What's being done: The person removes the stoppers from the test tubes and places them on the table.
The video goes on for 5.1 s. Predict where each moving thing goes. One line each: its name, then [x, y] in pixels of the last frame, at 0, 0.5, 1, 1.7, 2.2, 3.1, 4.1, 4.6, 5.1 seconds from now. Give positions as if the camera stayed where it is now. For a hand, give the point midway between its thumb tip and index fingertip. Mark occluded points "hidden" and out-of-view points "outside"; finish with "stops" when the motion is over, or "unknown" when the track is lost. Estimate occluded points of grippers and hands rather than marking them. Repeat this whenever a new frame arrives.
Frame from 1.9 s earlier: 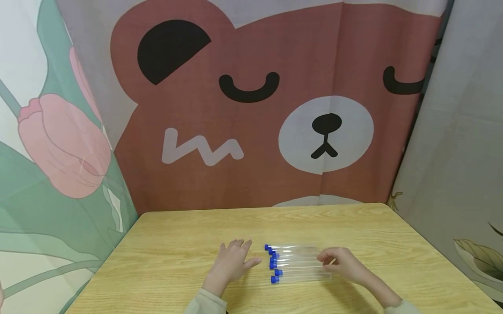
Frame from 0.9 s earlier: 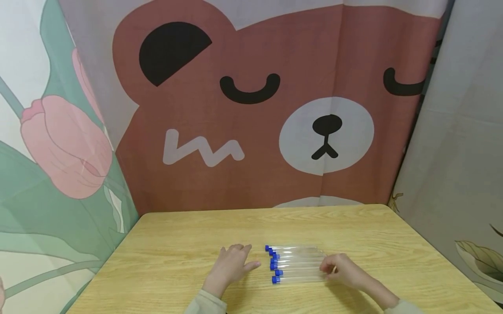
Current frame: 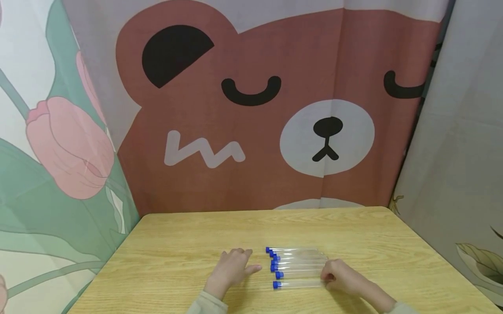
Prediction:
clear test tube: [307, 283] [306, 281] [306, 277] [304, 264] [300, 264] [301, 266] [303, 266] stops
blue stopper: [277, 285] [276, 283] [277, 281] [273, 261] [269, 260] [270, 263] [272, 264] [270, 271] [270, 271]
left hand: [258, 261] [258, 262] [258, 263] [260, 265] [268, 262] [270, 269] [273, 269] [272, 275] [272, 275]
right hand: [327, 286] [326, 284] [326, 278] [325, 268] stops

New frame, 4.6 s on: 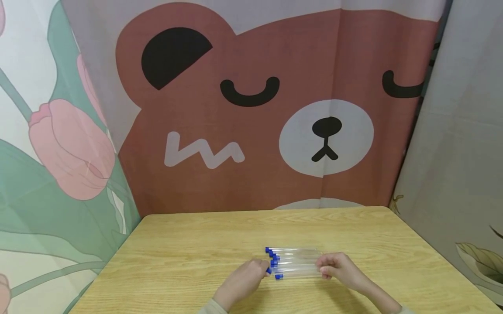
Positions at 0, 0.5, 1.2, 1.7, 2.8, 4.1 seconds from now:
clear test tube: [302, 268] [304, 267] [305, 268] [306, 271] [306, 277] [305, 279]
blue stopper: [269, 270] [268, 271] [264, 271] [263, 272] [263, 275] [261, 278]
right hand: [321, 268] [323, 267] [323, 268] [326, 272] [324, 275] [325, 281]

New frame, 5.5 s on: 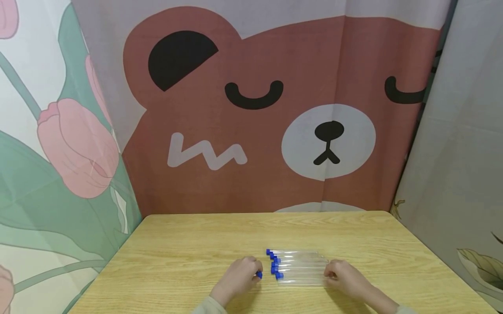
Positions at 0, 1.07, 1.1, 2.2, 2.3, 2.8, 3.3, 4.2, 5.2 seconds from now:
left hand: [263, 278] [267, 284] [267, 283] [264, 284] [264, 284] [263, 286] stops

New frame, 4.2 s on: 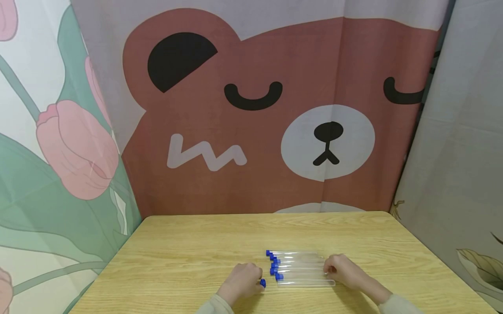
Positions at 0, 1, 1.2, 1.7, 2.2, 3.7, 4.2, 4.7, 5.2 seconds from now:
clear test tube: [307, 276] [307, 274] [307, 274] [308, 273] [308, 268] [300, 264] [302, 267] stops
blue stopper: [279, 277] [279, 276] [279, 276] [279, 276] [281, 267] [270, 254] [273, 258] [272, 264] [272, 265]
left hand: [262, 289] [262, 290] [262, 289] [262, 290] [262, 288] [264, 277] [270, 264] [278, 269] [275, 273]

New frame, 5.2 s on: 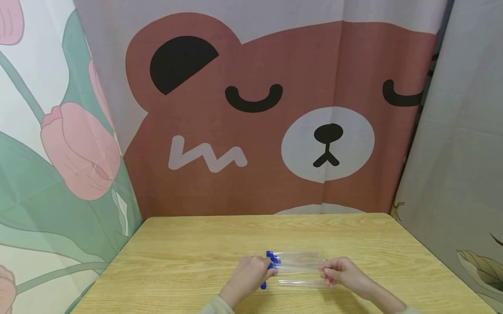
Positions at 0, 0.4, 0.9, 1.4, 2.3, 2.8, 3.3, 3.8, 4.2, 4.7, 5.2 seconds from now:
blue stopper: [273, 265] [273, 264] [271, 269] [270, 272] [266, 273] [266, 274] [266, 275] stops
left hand: [275, 273] [275, 271] [273, 279] [273, 281] [272, 280] [273, 278] [272, 279] [271, 280] [269, 280] stops

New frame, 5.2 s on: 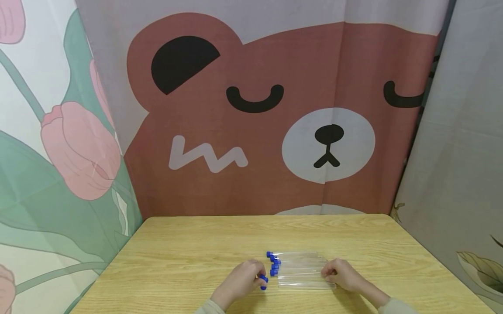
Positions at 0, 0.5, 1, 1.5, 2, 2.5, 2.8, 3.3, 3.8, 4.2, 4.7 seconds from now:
left hand: [268, 283] [269, 280] [268, 276] [267, 273] [266, 275] [266, 277] [266, 278] [266, 279] [264, 277] [266, 275] [265, 273]

